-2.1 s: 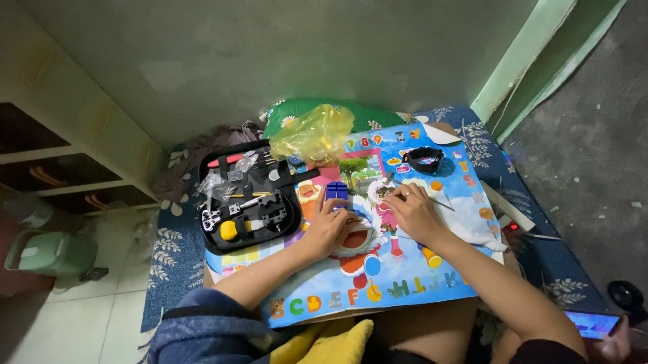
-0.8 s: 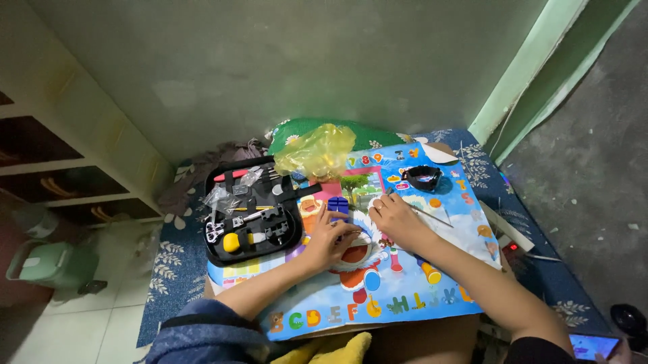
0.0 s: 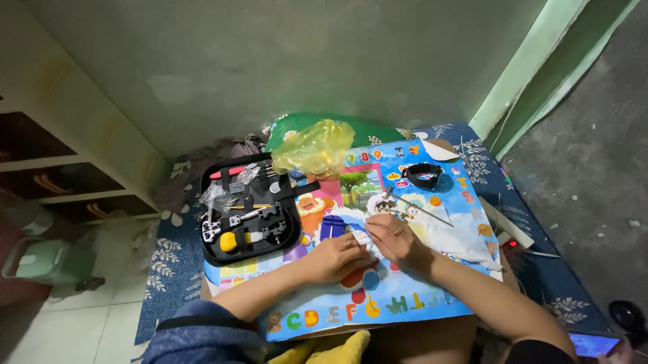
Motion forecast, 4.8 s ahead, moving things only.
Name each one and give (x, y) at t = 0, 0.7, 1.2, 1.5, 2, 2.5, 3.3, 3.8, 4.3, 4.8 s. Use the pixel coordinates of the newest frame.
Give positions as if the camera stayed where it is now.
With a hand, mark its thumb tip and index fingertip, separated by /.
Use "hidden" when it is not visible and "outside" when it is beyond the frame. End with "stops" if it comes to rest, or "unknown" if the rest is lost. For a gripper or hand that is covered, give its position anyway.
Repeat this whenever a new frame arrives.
blue watch link remover tool: (331, 230) (318, 216) (319, 210) stops
left hand: (367, 258)/(366, 258) (357, 240)/(360, 235) (353, 234)/(358, 232) (356, 233)/(361, 230) (359, 236)/(364, 235) (359, 237)/(363, 235) (360, 239)/(362, 238) (362, 244)/(362, 240) stops
right hand: (369, 232)/(365, 228) (371, 237)/(364, 235) (371, 234)/(365, 234) (367, 236)/(364, 235) (364, 242)/(361, 241) (362, 242)/(363, 243) (361, 242)/(357, 236) (361, 245)/(358, 239) stops

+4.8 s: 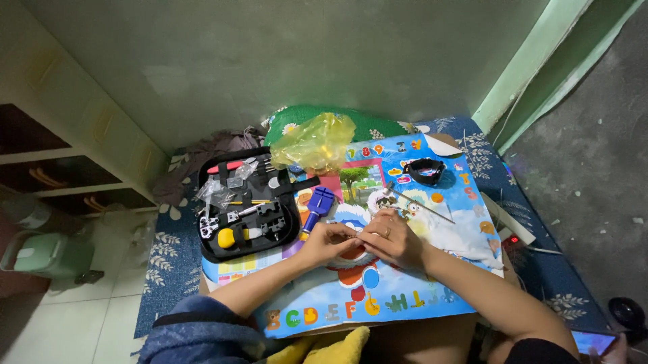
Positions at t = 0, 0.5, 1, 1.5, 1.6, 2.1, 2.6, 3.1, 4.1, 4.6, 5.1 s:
small silver watch band links: (358, 236) (363, 236) (363, 239) (365, 240) (365, 240) (365, 241) (366, 240) (347, 217) (360, 229) stops
left hand: (362, 242)/(362, 235) (359, 237)/(361, 233) (360, 239)/(361, 238) (359, 242)/(361, 238) (360, 242)/(361, 239) (361, 242)/(361, 240) (360, 242)/(361, 239) (347, 221)/(349, 217) (358, 230)/(361, 225) (357, 233)/(361, 230) (357, 234)/(359, 232)
right hand: (361, 243)/(358, 239) (361, 237)/(362, 231) (379, 211)/(379, 208) (374, 221)/(375, 216) (375, 221)/(377, 217) (375, 218)/(375, 216) (375, 218)/(368, 217) (373, 219)/(369, 217) (365, 213)/(362, 215) (365, 219)/(361, 220) (362, 221)/(358, 222)

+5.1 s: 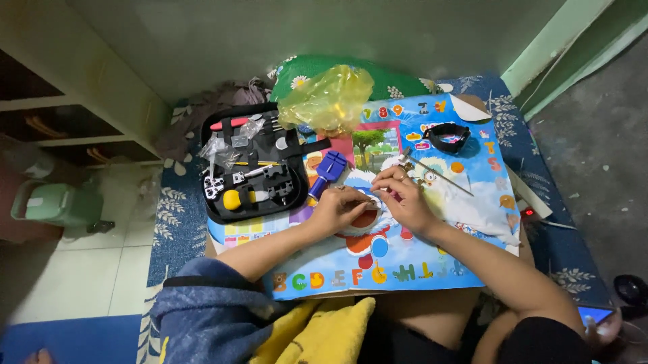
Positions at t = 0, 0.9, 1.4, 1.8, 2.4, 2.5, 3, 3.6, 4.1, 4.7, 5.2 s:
right hand: (375, 190)/(371, 191) (373, 195)/(369, 196) (373, 196)/(370, 197) (372, 198)/(369, 199) (371, 206)/(369, 198) (370, 206)/(369, 198) (369, 208)/(370, 202) (369, 209)/(369, 203) (368, 212)/(371, 209) (370, 212)/(381, 220) (368, 212)/(368, 203)

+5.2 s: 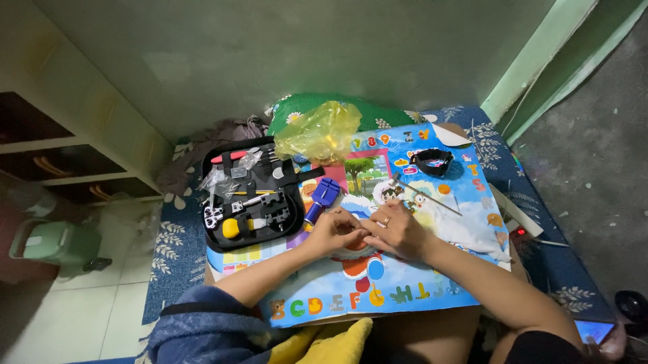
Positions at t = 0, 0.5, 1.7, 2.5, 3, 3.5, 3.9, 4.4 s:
small thin metal hammer: (428, 197) (423, 190) (396, 221) (397, 222) (428, 191) (431, 196) stops
right hand: (362, 234)/(361, 225) (417, 193)/(419, 191) (390, 221)/(389, 219) (392, 222)/(390, 221) (429, 188)/(423, 186) (401, 206)/(401, 205) (400, 207)/(400, 210) (392, 213)/(395, 211)

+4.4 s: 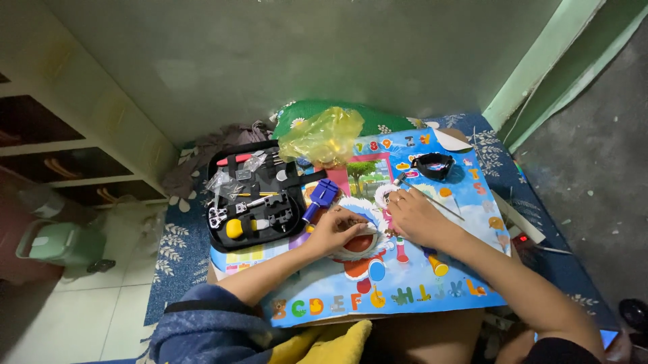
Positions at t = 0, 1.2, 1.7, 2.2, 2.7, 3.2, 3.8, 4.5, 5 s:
left hand: (363, 223)/(367, 220) (362, 225)/(364, 224) (363, 230)/(363, 226) (367, 233)/(367, 229) (366, 231)/(367, 229) (367, 236)/(368, 235) stops
right hand: (393, 215)/(396, 213) (368, 224)/(364, 224) (363, 228)/(359, 219) (366, 229)/(363, 227) (364, 232)/(360, 226) (365, 235)/(362, 227) (365, 235)/(362, 229) (362, 236)/(361, 231) (381, 206)/(380, 202)

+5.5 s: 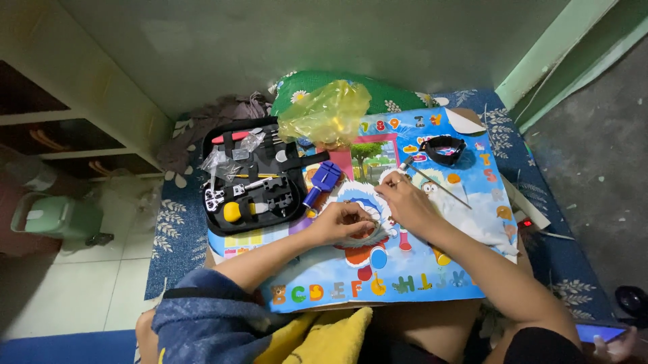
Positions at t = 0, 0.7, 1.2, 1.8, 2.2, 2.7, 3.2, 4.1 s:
right hand: (387, 194)/(379, 196) (384, 194)/(387, 194) (374, 213)/(372, 212) (374, 211)/(372, 212) (374, 214)/(372, 214) (373, 213)/(370, 213) (371, 214)/(367, 215) (367, 217)/(365, 211)

